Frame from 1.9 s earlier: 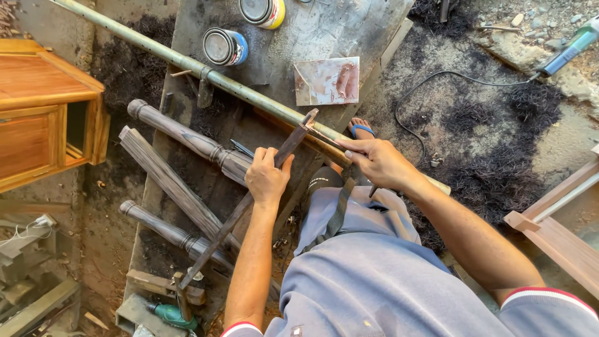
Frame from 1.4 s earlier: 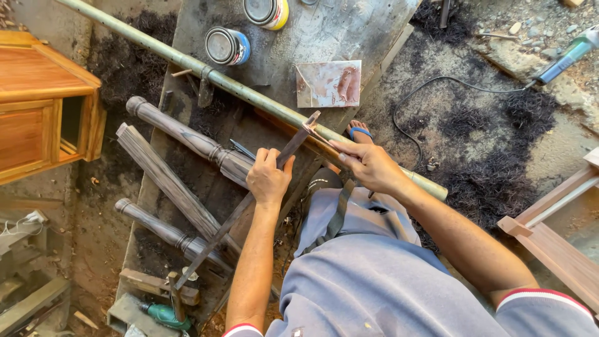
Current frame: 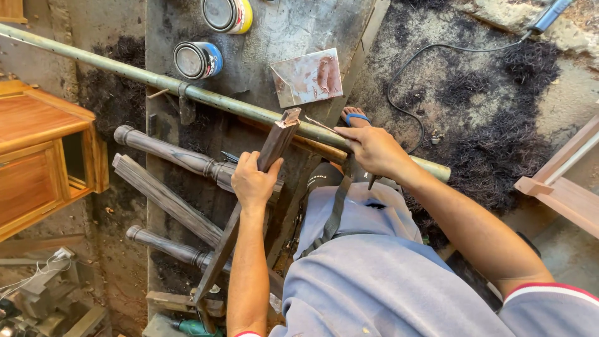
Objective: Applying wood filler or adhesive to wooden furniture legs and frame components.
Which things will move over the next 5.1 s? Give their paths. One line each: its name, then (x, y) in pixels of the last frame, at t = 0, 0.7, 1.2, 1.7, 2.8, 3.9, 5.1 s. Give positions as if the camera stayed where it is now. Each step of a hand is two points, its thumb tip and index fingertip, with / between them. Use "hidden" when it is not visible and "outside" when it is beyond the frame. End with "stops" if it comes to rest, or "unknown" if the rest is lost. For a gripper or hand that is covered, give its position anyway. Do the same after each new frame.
dark wooden rail with tenon: (243, 206) (243, 204) (239, 216) (235, 223) (235, 230) (232, 228) (237, 236)
thin wooden applicator stick: (373, 150) (376, 168) (375, 138) (376, 138) (389, 130) (377, 123) (376, 142)
right hand: (345, 141)/(336, 128) (335, 160)/(319, 148) (330, 141)/(315, 125) (345, 138)/(319, 129) (350, 129)/(335, 120) (338, 118)/(326, 104) (338, 137)/(327, 124)

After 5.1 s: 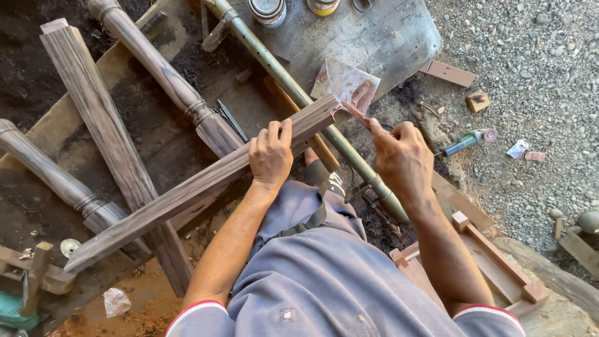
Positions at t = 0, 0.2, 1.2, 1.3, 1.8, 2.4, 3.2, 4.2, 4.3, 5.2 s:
dark wooden rail with tenon: (201, 184) (200, 185) (206, 160) (205, 157) (221, 139) (221, 142) (193, 159) (194, 191) (194, 198) (214, 185)
thin wooden applicator stick: (408, 159) (401, 167) (378, 151) (372, 149) (383, 162) (405, 162) (395, 137) (415, 82) (413, 80) (450, 108)
left hand: (283, 136)/(286, 121) (283, 135)/(285, 118) (284, 130)/(275, 110) (282, 128)/(273, 108) (286, 122)/(279, 105) (283, 131)/(267, 87) (269, 139)/(269, 91) (267, 176)/(244, 163) (265, 190)/(245, 180) (216, 201)/(198, 178)
right hand: (376, 139)/(372, 123) (363, 145)/(358, 129) (353, 131)/(349, 113) (349, 130)/(345, 115) (368, 141)/(360, 122) (368, 141)/(371, 127) (371, 132)/(368, 115) (396, 93)/(388, 86) (390, 93)/(384, 87) (428, 99)/(428, 81)

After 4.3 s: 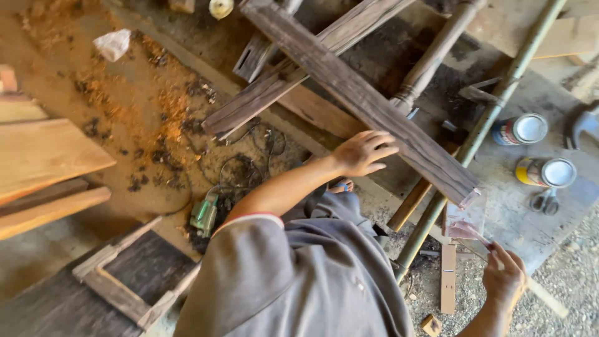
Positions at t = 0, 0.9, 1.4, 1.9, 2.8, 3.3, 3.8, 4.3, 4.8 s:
dark wooden rail with tenon: (360, 99) (371, 114) (344, 74) (242, 92) (322, 43) stops
dark wooden rail with tenon: (316, 54) (316, 54) (316, 54) (316, 54) (316, 54) (365, 100) (327, 119) (354, 108) (355, 106)
thin wooden applicator stick: (515, 270) (524, 313) outside (515, 320) (491, 322) (490, 322) (482, 265) (479, 236) (488, 238)
left hand: (384, 168)/(396, 148) (349, 118)/(380, 98) (314, 105)/(318, 62) (271, 80)/(241, 56) (341, 77)/(337, 53) (366, 109)/(372, 77) (343, 125)/(371, 112) (434, 158)/(444, 138) (438, 165)/(436, 142)
right hand: (491, 252)/(496, 246) (525, 293)/(537, 286) outside/(560, 332) (551, 300)/(565, 293) (499, 317)/(509, 311) (495, 317)/(504, 312) (497, 250)/(511, 242) (489, 224)/(503, 217) (490, 219)/(515, 215)

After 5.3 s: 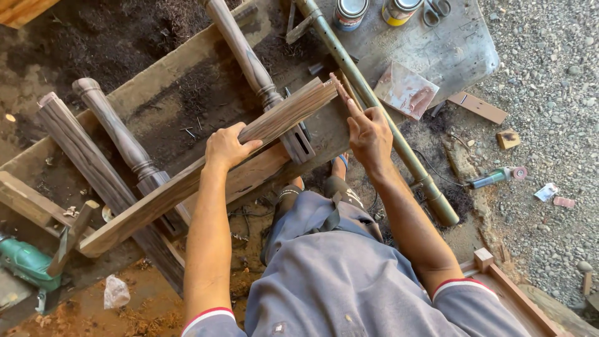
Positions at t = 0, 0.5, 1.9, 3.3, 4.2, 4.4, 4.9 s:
dark wooden rail with tenon: (208, 168) (205, 174) (203, 183) (214, 181) (213, 191) (209, 199) (207, 199)
thin wooden applicator stick: (367, 131) (395, 137) (362, 146) (446, 158) (440, 153) (444, 151) (444, 141)
left hand: (261, 142)/(244, 133) (261, 145)/(244, 131) (257, 152)/(245, 153) (250, 167)/(248, 148) (253, 183)/(244, 157) (266, 184)/(247, 152) (376, 101)/(371, 97)
right hand: (350, 119)/(351, 100) (370, 115)/(364, 101) (342, 132)/(341, 109) (434, 145)/(435, 130) (429, 141)/(432, 126) (426, 137)/(428, 123) (426, 136)/(425, 120)

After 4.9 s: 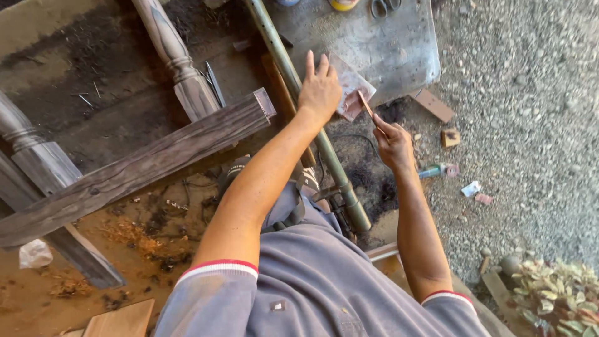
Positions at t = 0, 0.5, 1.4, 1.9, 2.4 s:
thin wooden applicator stick: (389, 140) (381, 151) (390, 152) (350, 115) (326, 104)
left hand: (331, 89)/(326, 83) (333, 87)/(329, 76) (330, 83)/(328, 73) (237, 155)/(207, 117) (232, 151)/(214, 118)
right hand: (374, 133)/(376, 116) (361, 145)/(357, 134) (373, 144)/(368, 132) (327, 113)/(318, 100) (291, 105)/(283, 99)

